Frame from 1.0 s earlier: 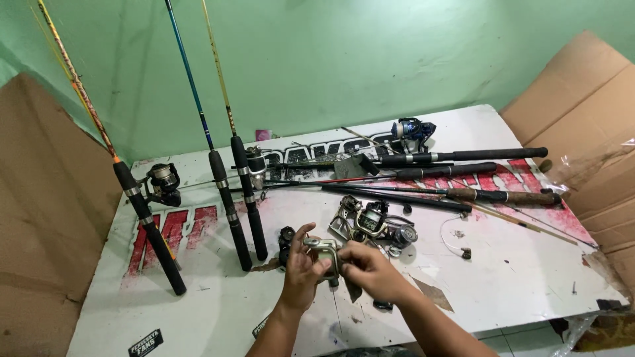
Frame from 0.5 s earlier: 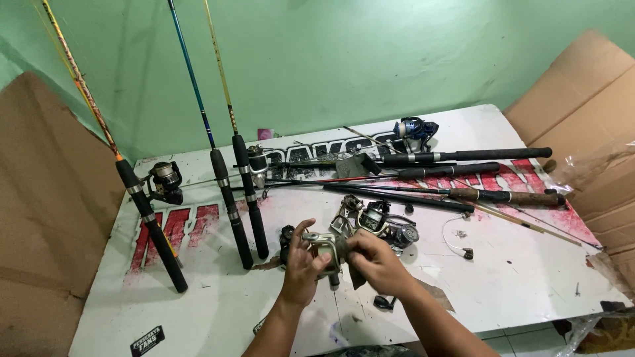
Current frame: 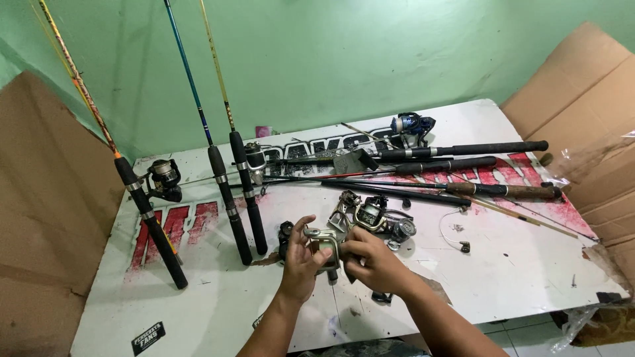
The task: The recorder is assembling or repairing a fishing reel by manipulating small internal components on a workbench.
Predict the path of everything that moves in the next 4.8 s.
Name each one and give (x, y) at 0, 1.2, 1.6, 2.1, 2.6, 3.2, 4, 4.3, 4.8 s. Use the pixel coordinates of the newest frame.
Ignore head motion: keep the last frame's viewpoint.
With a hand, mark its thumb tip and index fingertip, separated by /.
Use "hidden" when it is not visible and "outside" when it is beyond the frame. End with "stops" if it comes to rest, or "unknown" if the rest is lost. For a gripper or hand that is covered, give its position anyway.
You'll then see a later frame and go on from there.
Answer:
silver spinning reel: (325, 248) (340, 237) (332, 238) (333, 234) (340, 231) (329, 240) (342, 241) (333, 236) (334, 235)
gray sandpaper piece: (348, 268) hidden (345, 237) (351, 232) (361, 227) (344, 241) hidden hidden (348, 239)
left hand: (326, 254)/(311, 215) (359, 275)/(335, 211) (319, 230)/(334, 217) (342, 248)/(335, 213) (347, 260)/(312, 204) (324, 228)/(325, 217) (365, 271)/(350, 226) (304, 226)/(334, 217) (319, 227)/(328, 212)
right hand: (346, 264)/(339, 258) (349, 231)/(346, 229) (335, 257)/(340, 243) (341, 243)/(341, 239) (350, 232)/(348, 232) (332, 252)/(343, 249) (342, 228)/(342, 241) (329, 252)/(341, 246) (332, 250)/(344, 246)

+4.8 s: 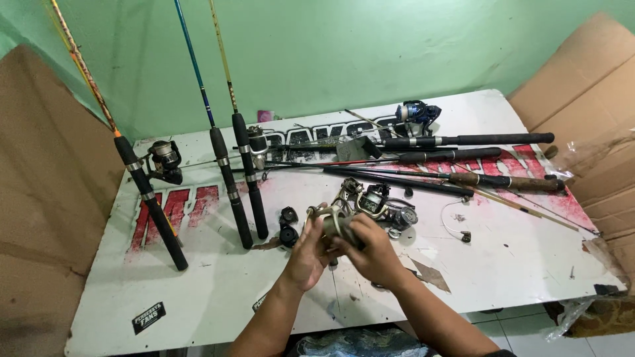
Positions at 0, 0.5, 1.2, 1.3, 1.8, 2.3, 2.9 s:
gray sandpaper piece: (348, 231) (345, 230) (339, 229) (344, 229) (346, 230) (347, 230) (340, 219)
left hand: (319, 218)/(328, 204) (350, 256)/(327, 207) (313, 215)/(317, 209) (317, 214)/(324, 209) (342, 240)/(337, 208) (336, 233)/(315, 201) (325, 229)/(324, 210)
right hand: (331, 241)/(343, 237) (336, 230)/(345, 241) (323, 246)/(338, 245) (328, 241)/(339, 242) (340, 226)/(340, 238) (329, 240)/(341, 237) (342, 237)/(341, 241)

